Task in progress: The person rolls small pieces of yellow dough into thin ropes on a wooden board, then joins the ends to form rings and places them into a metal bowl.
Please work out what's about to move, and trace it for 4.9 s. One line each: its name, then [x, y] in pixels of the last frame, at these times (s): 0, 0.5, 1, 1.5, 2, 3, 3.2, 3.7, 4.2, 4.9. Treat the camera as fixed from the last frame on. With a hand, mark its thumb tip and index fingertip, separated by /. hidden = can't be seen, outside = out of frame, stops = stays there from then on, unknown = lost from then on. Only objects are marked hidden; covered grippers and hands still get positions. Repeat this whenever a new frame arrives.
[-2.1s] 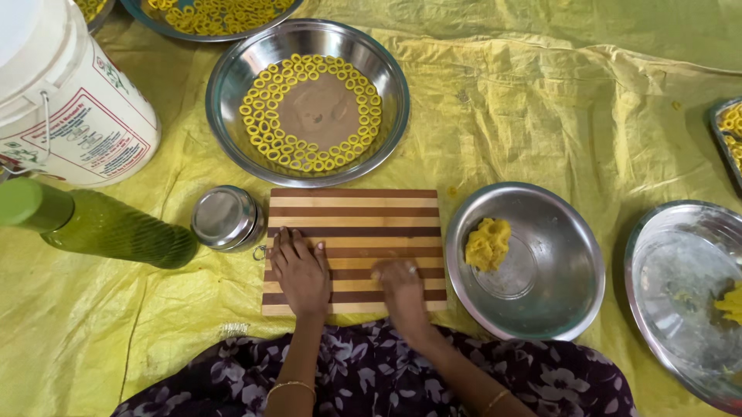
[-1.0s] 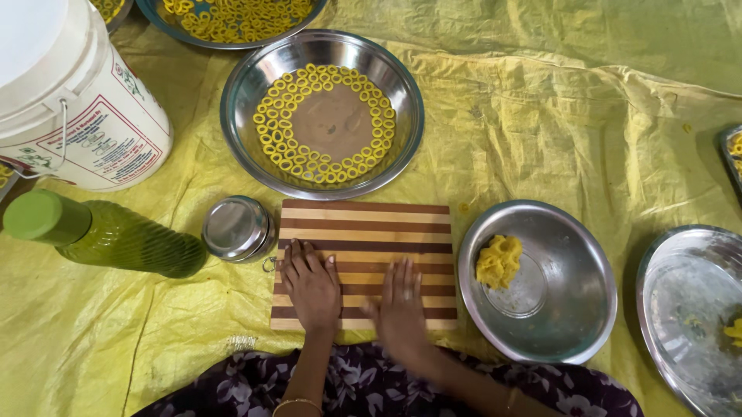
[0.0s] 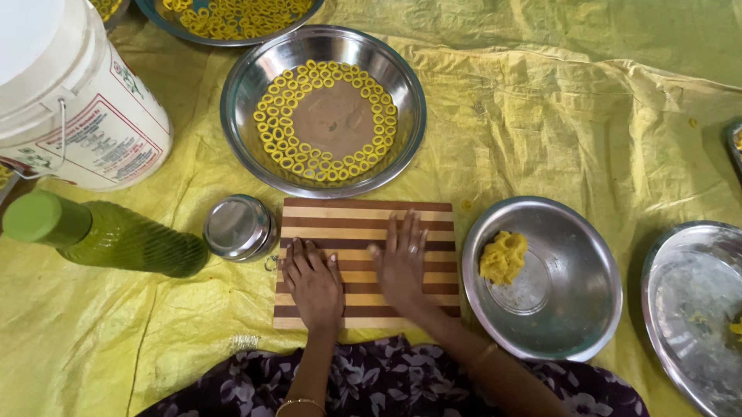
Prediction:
right hand: [372, 242]/[396, 213] [350, 281]/[369, 245] [346, 261]/[367, 225] [353, 246]/[373, 214] [361, 233]/[381, 201] [382, 211]/[406, 187] [365, 202]/[394, 180] [386, 208]/[413, 189] [364, 206]/[392, 187] [376, 228]/[403, 201]

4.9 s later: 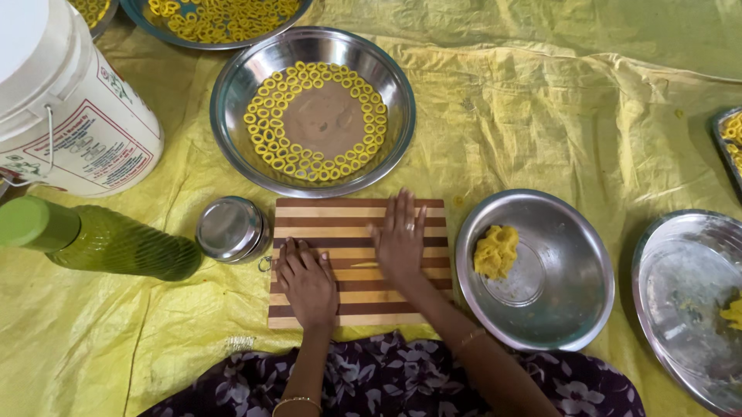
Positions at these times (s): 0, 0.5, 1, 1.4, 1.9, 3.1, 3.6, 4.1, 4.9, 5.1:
yellow dough rope / ring: [377, 265] [362, 282] [367, 264] [371, 250] [390, 284] [371, 249] [375, 251] [372, 259] [382, 288] [384, 282]
left hand: [322, 254]/[302, 242] [323, 252]/[301, 241] [322, 251]/[301, 240] [322, 252]/[301, 240] [322, 251]/[301, 239] [303, 272]/[288, 254] [331, 297]/[334, 289] [337, 298]/[339, 289] [367, 286]/[380, 286] [366, 287]/[379, 291]
right hand: [370, 224]/[395, 196] [349, 268]/[360, 235] [350, 209]/[370, 183] [357, 204]/[378, 177] [338, 249]/[356, 216] [392, 259]/[396, 252] [394, 259]/[396, 253] [392, 263]/[393, 261] [388, 295]/[384, 287] [398, 285]/[394, 277]

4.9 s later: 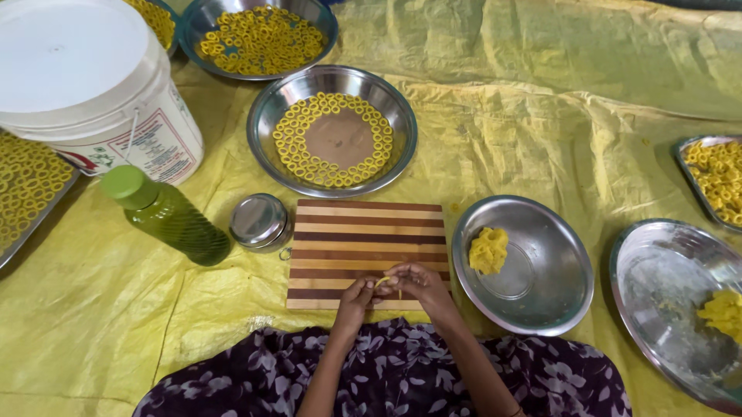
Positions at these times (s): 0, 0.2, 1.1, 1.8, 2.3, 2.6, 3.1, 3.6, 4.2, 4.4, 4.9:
yellow dough rope / ring: [386, 279] [388, 275] [385, 285] [389, 285] [390, 286] [388, 285] [373, 277] [364, 278] stops
left hand: [372, 281]/[384, 282] [372, 283]/[384, 287] [377, 285]/[381, 281] [385, 292]/[385, 282] [381, 293]/[381, 289] [380, 290]/[382, 288] [378, 284]/[375, 283] [366, 277]/[370, 276] [353, 270]/[371, 270] [362, 272]/[365, 279] [360, 272]/[367, 276]
right hand: [392, 280]/[388, 276] [400, 273]/[397, 268] [392, 285]/[389, 277] [397, 283]/[396, 275] [397, 285]/[395, 277] [399, 281]/[396, 276] [411, 270]/[408, 261] stops

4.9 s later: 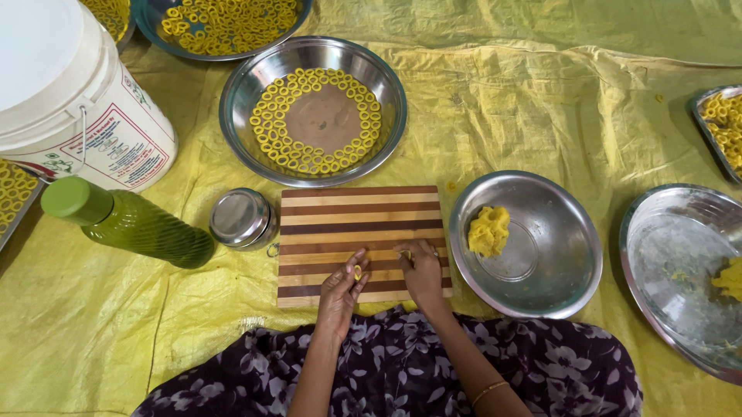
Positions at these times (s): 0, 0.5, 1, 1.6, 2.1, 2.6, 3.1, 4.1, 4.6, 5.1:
yellow dough rope / ring: [357, 272] [357, 270] [355, 271] [357, 268] [357, 264] [357, 264] [342, 197] hidden hidden hidden
left hand: [352, 263]/[359, 268] [354, 267]/[358, 271] [348, 263]/[359, 261] [359, 267]/[360, 269] [362, 276]/[357, 265] [359, 272]/[359, 265] [344, 203]/[332, 188] [314, 154]/[322, 147] [324, 153]/[332, 149] [362, 314]/[364, 305]
right hand: [401, 255]/[399, 249] [401, 256]/[398, 249] [400, 256]/[398, 248] [400, 256]/[398, 248] [408, 252]/[404, 242] [414, 249]/[410, 238] [419, 245]/[415, 234] [412, 242]/[409, 232] [414, 243]/[410, 235] [410, 249]/[412, 240]

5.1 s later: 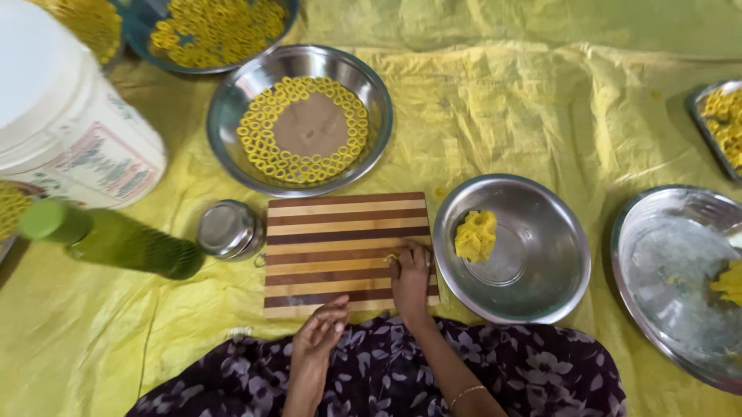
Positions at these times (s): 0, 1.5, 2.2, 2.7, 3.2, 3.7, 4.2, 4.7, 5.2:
small yellow dough strip: [392, 257] [300, 282] [322, 295] [365, 312] [372, 314] [329, 272] [332, 261] stops
left hand: [343, 326]/[345, 316] [297, 291]/[298, 275] [316, 298]/[319, 288] [355, 308]/[367, 300] [364, 318]/[367, 309] [329, 272]/[336, 263] [330, 263]/[335, 255] stops
right hand: [393, 259]/[395, 250] [520, 231]/[517, 239] [491, 250]/[491, 247] [383, 313]/[381, 309] [388, 310]/[377, 302] [384, 274]/[379, 250] [350, 285]/[364, 244] [339, 306]/[347, 260] [339, 297]/[359, 251]

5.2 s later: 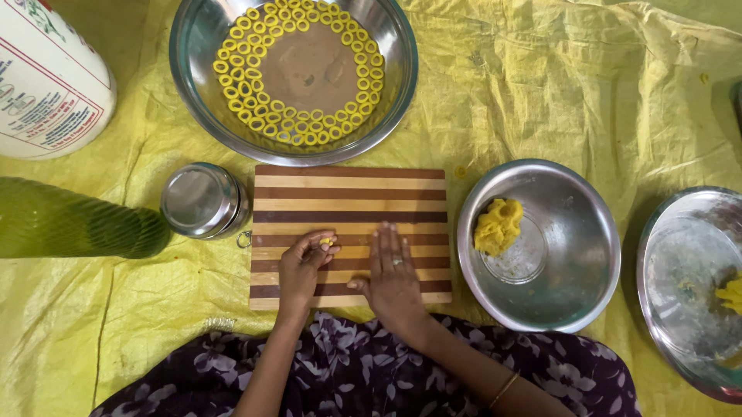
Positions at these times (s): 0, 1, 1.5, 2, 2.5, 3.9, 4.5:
right hand: [339, 287]/[366, 235] [397, 247]/[386, 238] [398, 258]/[384, 243] [399, 262]/[374, 249] [396, 261]/[369, 247] [400, 264]/[372, 246] [399, 266]/[377, 260]

